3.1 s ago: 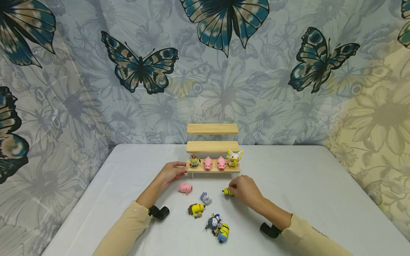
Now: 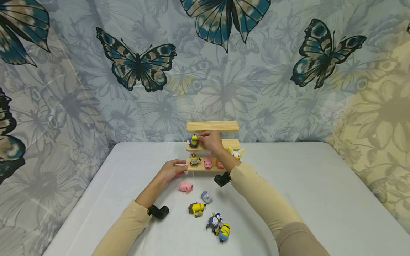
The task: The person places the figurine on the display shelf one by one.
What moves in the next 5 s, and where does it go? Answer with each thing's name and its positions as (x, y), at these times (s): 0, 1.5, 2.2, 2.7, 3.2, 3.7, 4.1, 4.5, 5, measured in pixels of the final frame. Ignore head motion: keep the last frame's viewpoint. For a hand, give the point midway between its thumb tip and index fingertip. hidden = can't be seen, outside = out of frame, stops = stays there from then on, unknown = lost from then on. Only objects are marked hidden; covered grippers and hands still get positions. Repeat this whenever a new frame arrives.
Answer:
right hand: (203, 137) (211, 149) (222, 205) (230, 227) (228, 233) (230, 239) (232, 239) (231, 240) (229, 236)

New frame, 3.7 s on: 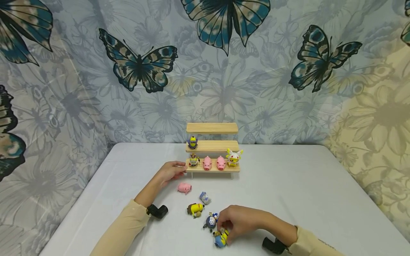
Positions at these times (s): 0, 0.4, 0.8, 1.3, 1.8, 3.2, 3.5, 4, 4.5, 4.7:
yellow minion figurine in blue overalls: (221, 238) (221, 238) (221, 238) (221, 234) (225, 213) (214, 150) (212, 145) (208, 143) stops
right hand: (228, 239) (230, 239) (229, 240) (228, 236) (230, 213) (220, 151) (216, 147) (213, 143) (213, 140) (215, 134)

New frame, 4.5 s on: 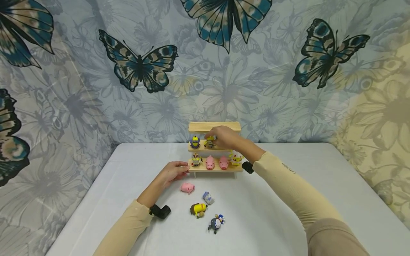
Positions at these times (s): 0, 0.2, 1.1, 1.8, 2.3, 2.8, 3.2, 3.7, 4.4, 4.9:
dark gray and white Kuromi figurine: (217, 223) (217, 223) (217, 223) (217, 223) (215, 222) (216, 210) (218, 174) (224, 148) (225, 138) (224, 143)
right hand: (215, 140) (217, 133) (216, 170) (216, 218) (219, 227) (218, 214) (221, 176) (228, 147) (229, 135) (227, 138)

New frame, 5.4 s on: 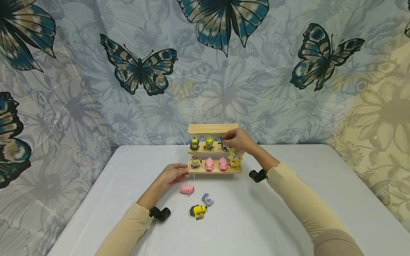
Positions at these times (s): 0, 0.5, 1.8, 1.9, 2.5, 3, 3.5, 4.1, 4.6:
right hand: (228, 141) (230, 141) (235, 137) (234, 140) (222, 174) (216, 191) (213, 199) (208, 203) (210, 207)

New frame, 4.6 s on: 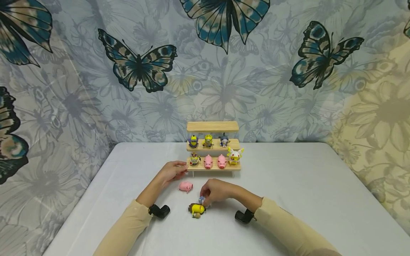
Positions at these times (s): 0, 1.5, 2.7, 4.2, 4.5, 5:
small lavender figurine: (202, 201) (210, 168) (214, 131) (195, 123) stops
right hand: (209, 205) (216, 170) (219, 132) (199, 123) (201, 122) (199, 133)

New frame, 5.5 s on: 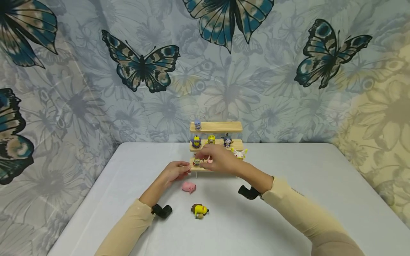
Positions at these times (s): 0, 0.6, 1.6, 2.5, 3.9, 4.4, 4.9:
yellow minion figurine in brown outfit: (200, 210) (200, 210) (197, 212) (193, 213) (191, 209) (192, 207) (195, 196)
right hand: (203, 163) (205, 199) (204, 216) (199, 218) (195, 208) (195, 208) (198, 194)

